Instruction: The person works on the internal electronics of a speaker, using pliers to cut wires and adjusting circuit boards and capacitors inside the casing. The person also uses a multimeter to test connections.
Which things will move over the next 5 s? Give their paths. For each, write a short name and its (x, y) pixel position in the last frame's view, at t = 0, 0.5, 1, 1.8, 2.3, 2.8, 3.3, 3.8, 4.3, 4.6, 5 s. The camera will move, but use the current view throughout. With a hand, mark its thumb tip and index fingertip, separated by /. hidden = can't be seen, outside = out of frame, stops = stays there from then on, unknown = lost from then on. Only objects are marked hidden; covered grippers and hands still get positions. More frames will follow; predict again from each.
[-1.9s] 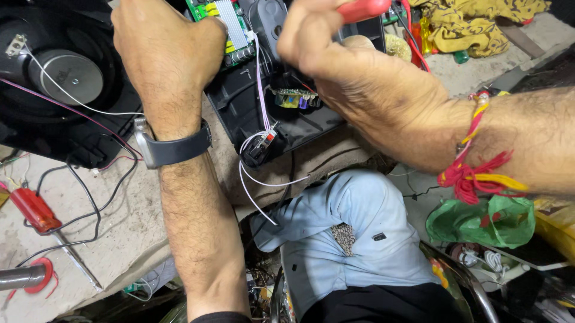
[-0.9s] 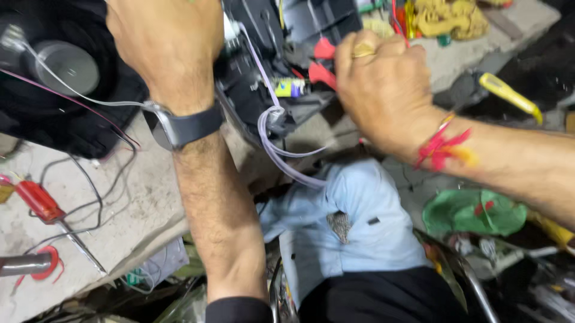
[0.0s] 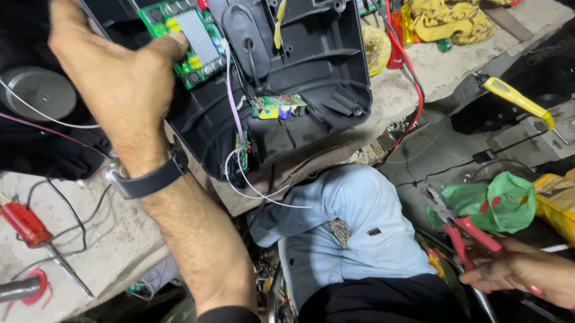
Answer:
red-handled pliers: (461, 231) (438, 212) outside (413, 28) stops
black plastic speaker casing: (247, 54) (223, 41) (234, 60) (221, 50) (212, 41) (215, 44) (218, 48) (219, 51) (217, 48) (214, 44) (219, 41)
small circuit board with yellow transformer: (278, 107) (278, 107) (278, 107) (253, 103) (256, 66) (263, 89) (253, 99) (252, 57) (237, 24) (237, 34) (244, 54)
left hand: (173, 48)/outside (158, 48)/outside (154, 56)/(93, 26) (152, 46)/(80, 12) (153, 43)/(81, 5) (151, 44)/(89, 16) (149, 44)/(67, 12) (150, 47)/(61, 7) (154, 46)/(76, 7) (153, 46)/(55, 1) (155, 45)/(62, 0)
right hand: (489, 269)/(474, 238) (479, 236)/(460, 182) (473, 27)/(481, 8) (273, 106)/(275, 92) (284, 83)/(255, 39) (274, 101)/(278, 61) (278, 115)/(272, 86) (278, 65)/(259, 9) (263, 4)/outside (270, 46)/outside (269, 61)/(232, 10)

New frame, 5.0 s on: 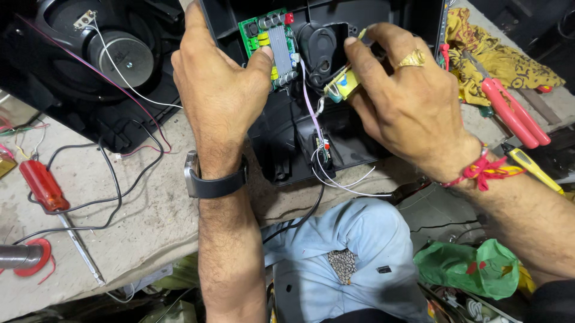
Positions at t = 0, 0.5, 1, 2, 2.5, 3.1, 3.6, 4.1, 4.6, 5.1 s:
black plastic speaker casing: (319, 63) (324, 61) (317, 59) (328, 64) (339, 69) (324, 70) (290, 37) (263, 45) (289, 46) (319, 39)
small circuit board with yellow transformer: (348, 79) (349, 95) (347, 69) (364, 31) (372, 43) (352, 41) (330, 57) (316, 67) (336, 56) (349, 48)
left hand: (263, 51)/outside (269, 52)/outside (265, 53)/outside (271, 57)/outside (281, 52)/outside (268, 51)/outside (241, 59)/(209, 11) (220, 72)/(191, 37) (246, 63)/(218, 24) (260, 54)/(226, 7)
right hand: (362, 90)/(357, 42) (354, 98)/(353, 92) (361, 60)/(352, 71) (341, 32)/(373, 18) (361, 49)/(385, 16) (344, 47)/(368, 34) (326, 100)/(342, 67) (297, 134)/(320, 96) (328, 116)/(341, 86) (346, 91)/(359, 63)

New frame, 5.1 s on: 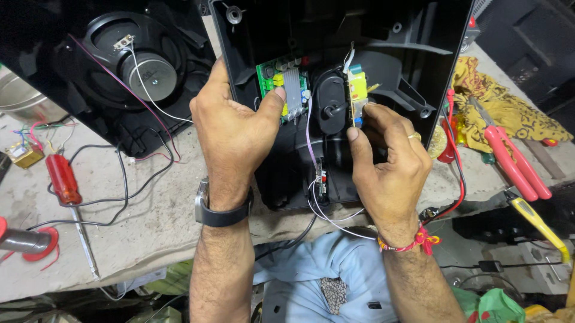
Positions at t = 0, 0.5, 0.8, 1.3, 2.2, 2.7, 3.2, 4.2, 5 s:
red-handled pliers: (504, 146) (504, 146) (504, 146) (504, 146) (504, 146) (500, 144) (531, 148) (427, 70) (391, 70)
black plastic speaker casing: (332, 81) (321, 84) (307, 79) (307, 82) (312, 83) (319, 90) (316, 84) (323, 85) (325, 86)
small circuit board with yellow transformer: (358, 95) (351, 97) (351, 97) (351, 97) (293, 170) (323, 163) stops
left hand: (276, 88)/(249, 44) (268, 89)/(244, 46) (260, 90)/(244, 56) (261, 88)/(243, 54) (263, 90)/(242, 51) (268, 91)/(241, 44) (268, 88)/(238, 44) (278, 92)/(223, 41) (274, 90)/(229, 40)
right hand: (354, 130)/(369, 106) (355, 148)/(377, 125) (407, 169)/(428, 163) (347, 153)/(374, 122) (316, 210)/(322, 198) (483, 168)/(521, 152) (522, 172)/(524, 161) (476, 73)/(467, 45) (398, 91)/(403, 61)

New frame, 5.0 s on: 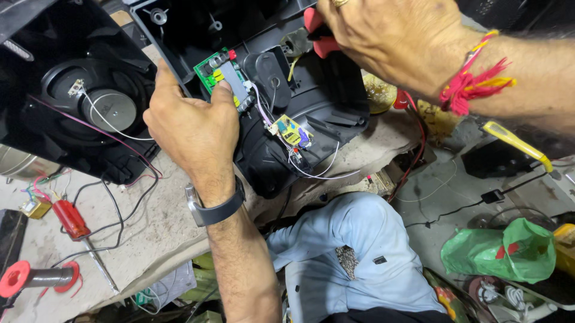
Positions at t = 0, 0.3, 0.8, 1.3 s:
red-handled pliers: (322, 34) (322, 29) (354, 55) (488, 119)
black plastic speaker casing: (265, 67) (266, 70) (251, 67) (250, 73)
left hand: (221, 85)/(166, 54) (227, 89)/(167, 57) (217, 87)/(165, 52) (212, 85)/(179, 53)
right hand: (333, 51)/(330, 22) (340, 56)/(338, 25) (392, 93)/(406, 58) (454, 201)/(424, 150)

